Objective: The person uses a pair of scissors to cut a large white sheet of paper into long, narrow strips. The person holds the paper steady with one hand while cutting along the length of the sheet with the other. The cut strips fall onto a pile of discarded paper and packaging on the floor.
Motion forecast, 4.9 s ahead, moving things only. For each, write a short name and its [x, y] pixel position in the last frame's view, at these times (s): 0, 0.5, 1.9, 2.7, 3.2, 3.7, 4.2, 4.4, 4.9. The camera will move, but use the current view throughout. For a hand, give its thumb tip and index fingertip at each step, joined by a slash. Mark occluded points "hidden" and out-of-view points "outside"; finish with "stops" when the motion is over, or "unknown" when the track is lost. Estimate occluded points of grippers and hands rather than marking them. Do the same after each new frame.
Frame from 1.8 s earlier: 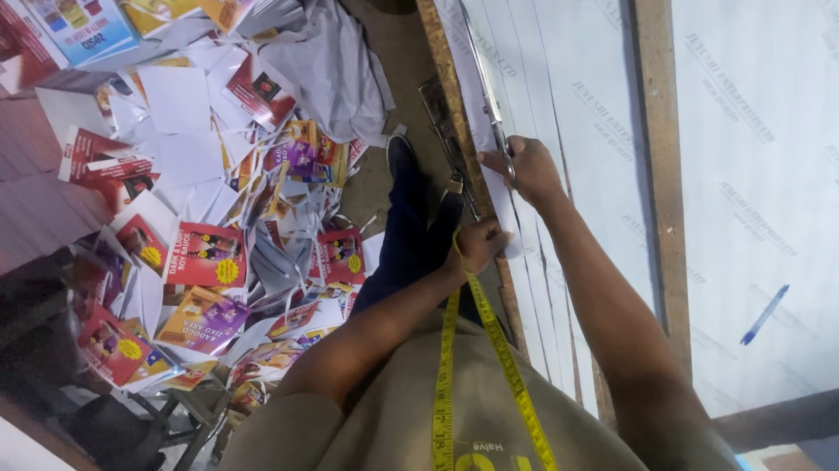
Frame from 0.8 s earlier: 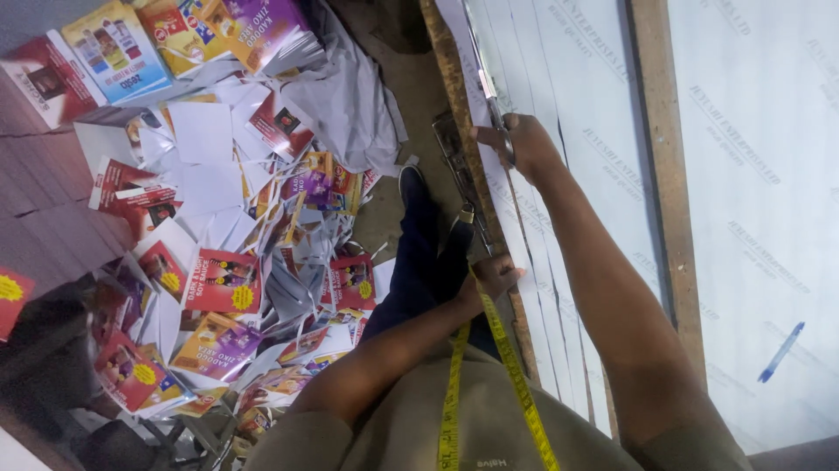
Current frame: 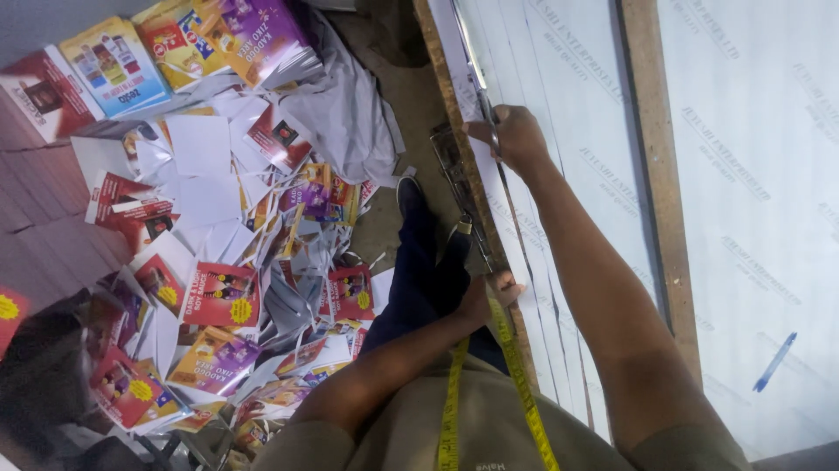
large metal scissors: [480, 86] [474, 58] outside [516, 167] [583, 343] [579, 330] [559, 293] stops
white paper strip: [492, 183] [489, 171] [480, 139] [479, 146] [371, 228] [499, 253] stops
white paper strip: hidden hidden hidden hidden [569, 318] [569, 318] [570, 298] [564, 294] [557, 290]
left hand: [518, 283]/[514, 294] [521, 285]/[514, 295] [526, 291]/[515, 300] [406, 247]/[406, 255] [412, 269]/[415, 246] [534, 260]/[524, 247] [540, 261]/[535, 271] [539, 260]/[533, 260] [533, 261]/[526, 259]
right hand: [464, 130]/[484, 139] [473, 95]/[483, 105] [438, 47]/[471, 55] [518, 206]/[534, 219] [582, 390]/[603, 395] [586, 375]/[595, 370] [555, 335]/[565, 341] stops

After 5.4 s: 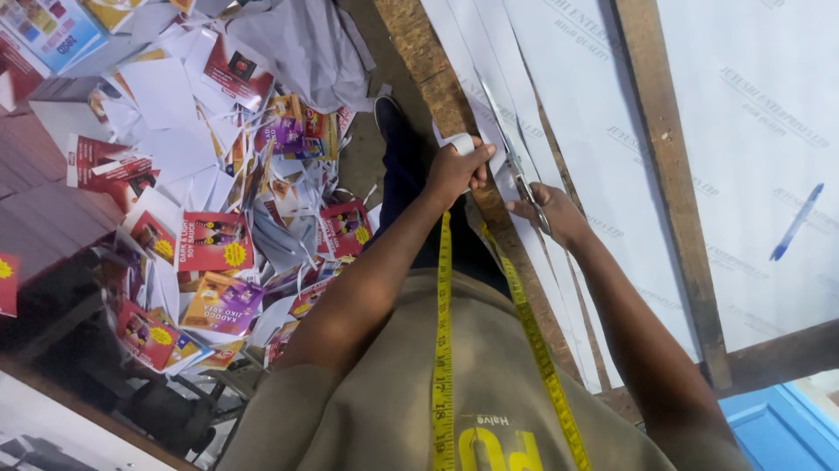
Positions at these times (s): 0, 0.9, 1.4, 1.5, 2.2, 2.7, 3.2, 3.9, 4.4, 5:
large metal scissors: [513, 161] [513, 165] [509, 141] [507, 141] [500, 116] [490, 91] [475, 59] [463, 24] outside outside
white paper strip: [496, 157] [490, 151] [484, 140] [481, 136] [477, 125] [466, 102] [461, 83] [455, 88] [452, 77] [443, 54]
left hand: [493, 149]/[486, 149] [493, 151]/[489, 152] [493, 152]/[489, 152] [493, 153]/[489, 153] [491, 155]/[489, 153] [490, 156]/[491, 159] [491, 163]/[492, 164] [484, 161]/[487, 174] [488, 166]/[487, 178] [491, 166]/[490, 175]
right hand: [506, 206]/[526, 208] [509, 206]/[530, 213] [498, 188]/[524, 195] [498, 189]/[523, 196] [487, 162]/[513, 170] [482, 136]/[509, 144] [463, 105]/[492, 113] [449, 77]/[482, 86] [429, 39]/[464, 51] [412, 1]/[446, 10]

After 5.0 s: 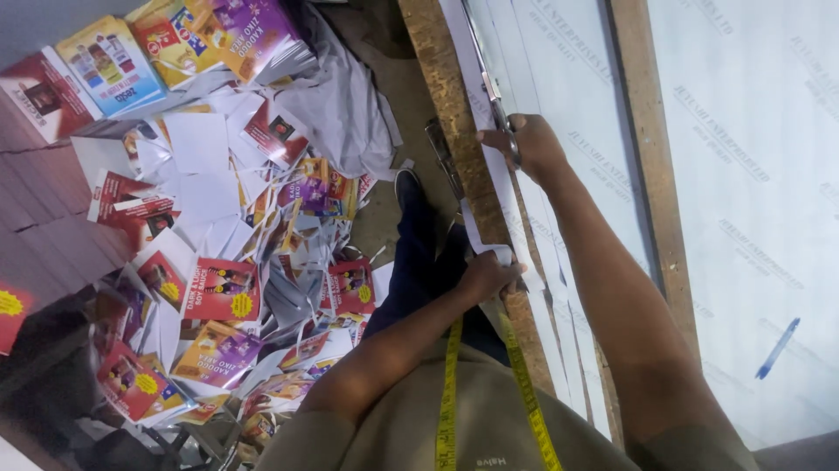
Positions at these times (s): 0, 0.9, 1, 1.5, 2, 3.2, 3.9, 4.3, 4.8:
large metal scissors: [492, 89] [476, 33] [474, 24] outside outside outside [578, 275] [606, 339] [590, 318]
white paper strip: [484, 249] [482, 246] [482, 248] [484, 247] [484, 244] [477, 237] [379, 306] [440, 239] [485, 239]
white paper strip: [502, 183] [493, 154] [492, 152] [492, 143] [491, 132] [501, 161] [291, 258] hidden hidden
left hand: [520, 266]/[518, 273] [520, 270]/[513, 295] [523, 270]/[512, 296] [526, 271]/[512, 295] [529, 269]/[511, 293] [495, 271]/[489, 272] [371, 274]/[386, 266] [508, 231]/[505, 231] [545, 255]/[532, 252]
right hand: [479, 136]/[505, 145] [465, 96]/[486, 96] [468, 92]/[484, 83] [458, 43]/[475, 58] [451, 33]/[472, 44] [450, 48]/[474, 54] [569, 317]/[593, 328] [594, 375]/[615, 384] [584, 365]/[607, 369]

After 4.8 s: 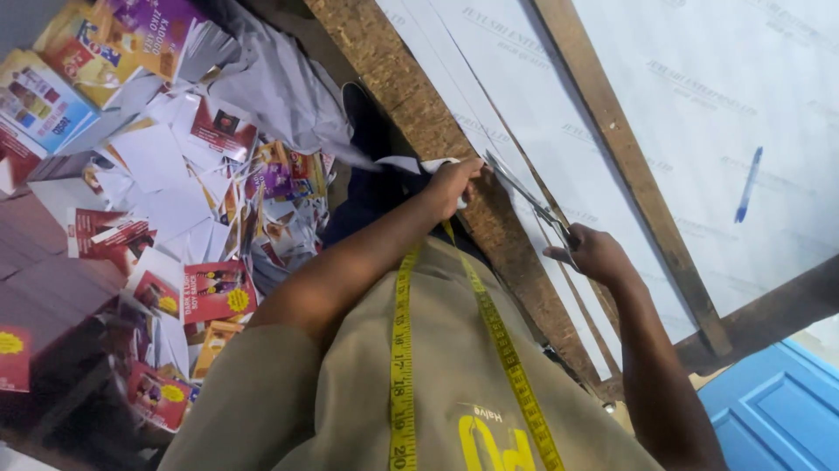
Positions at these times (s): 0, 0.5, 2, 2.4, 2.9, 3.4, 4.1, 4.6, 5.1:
large metal scissors: [540, 209] [552, 213] [497, 164] [488, 149] [485, 151] [481, 131] [463, 100] [452, 83] [454, 84]
white paper strip: [422, 165] [448, 143] [423, 118] [420, 119] [421, 122] [425, 121] [422, 119] [421, 117] [419, 112]
white paper strip: [496, 170] [494, 159] [467, 135] [463, 128] [461, 128] [451, 111] [436, 88] [428, 77] [423, 70]
left hand: [480, 161]/[474, 165] [476, 140]/[478, 153] [452, 115]/[453, 122] [452, 118]/[452, 124] [451, 121]/[452, 127] [455, 122]/[455, 129] [450, 120]/[452, 127] [446, 120]/[450, 129] [440, 117]/[443, 126]
right hand: [544, 255]/[570, 254] [555, 252]/[578, 254] [502, 207]/[516, 209] [489, 192]/[504, 192] [485, 189]/[504, 191] [477, 172]/[498, 173] [458, 149]/[479, 151] [445, 128]/[470, 133] [450, 131]/[477, 134]

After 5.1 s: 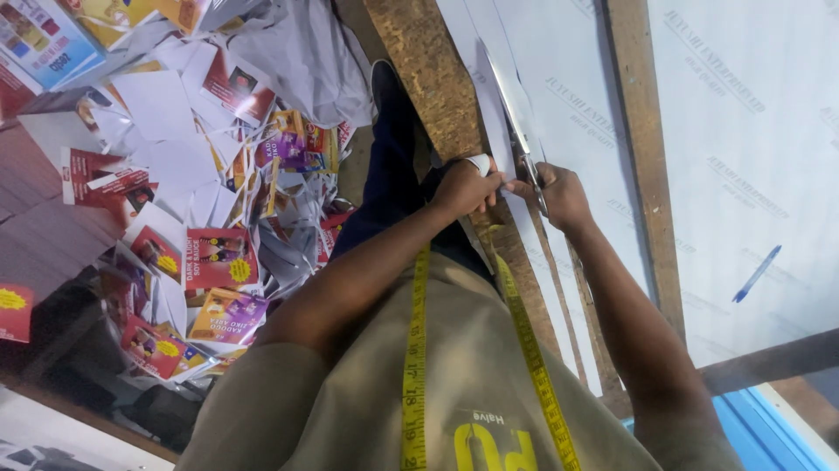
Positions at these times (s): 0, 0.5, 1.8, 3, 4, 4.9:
large metal scissors: [520, 140] [510, 114] [496, 77] [466, 12] outside outside
white paper strip: [478, 162] [479, 165] [479, 168] [481, 175] stops
white paper strip: [497, 131] [493, 115] [479, 84] [465, 63] [467, 68] [459, 36]
left hand: [500, 174]/[499, 181] [496, 185]/[500, 184] [503, 179]/[498, 196] [508, 188]/[494, 200] [507, 192]/[496, 213] [507, 197]/[497, 215]
right hand: [505, 188]/[531, 194] [492, 163]/[517, 167] [485, 124]/[512, 131] [452, 69]/[482, 79] outside/[458, 11] outside

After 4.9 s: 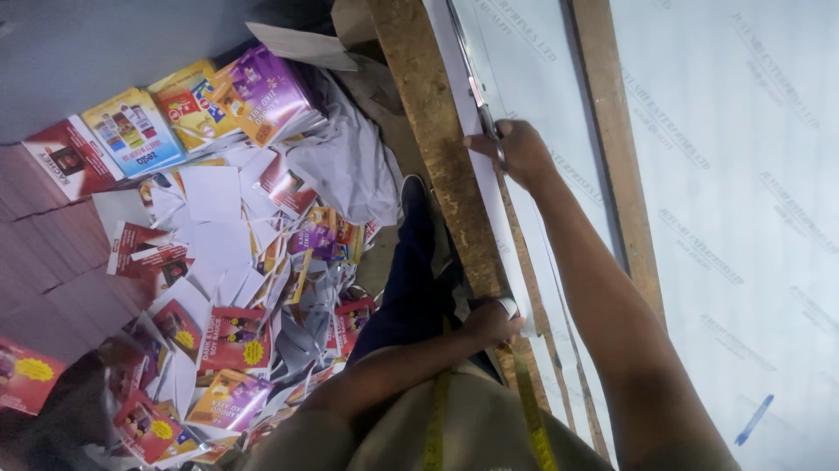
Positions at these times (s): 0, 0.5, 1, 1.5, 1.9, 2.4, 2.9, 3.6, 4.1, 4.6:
large metal scissors: [477, 94] [476, 95] [582, 268] [589, 322] [561, 278] [554, 272] [555, 273] [551, 270] [548, 247] [542, 226]
white paper strip: [506, 305] [506, 307] [315, 219] [466, 268] [471, 246] [468, 240] stops
white paper strip: [490, 190] [486, 174] [459, 275] hidden hidden hidden hidden hidden hidden hidden
white paper strip: hidden hidden [560, 329] [560, 329] [560, 289] [559, 275] [557, 271] [553, 270] [546, 239] [536, 215]
left hand: [525, 326]/[515, 339] [524, 328]/[506, 333] [210, 255]/[241, 233] [504, 282]/[510, 284] [530, 241]/[523, 236] [528, 236]/[530, 244] stops
right hand: [461, 146]/[489, 156] [461, 145]/[487, 156] [571, 311]/[596, 320] [588, 368]/[613, 373] [556, 320]/[566, 323] [547, 316]/[561, 315] [546, 312]/[561, 312] [543, 309]/[560, 314] [536, 285]/[556, 291] [525, 262]/[545, 268]

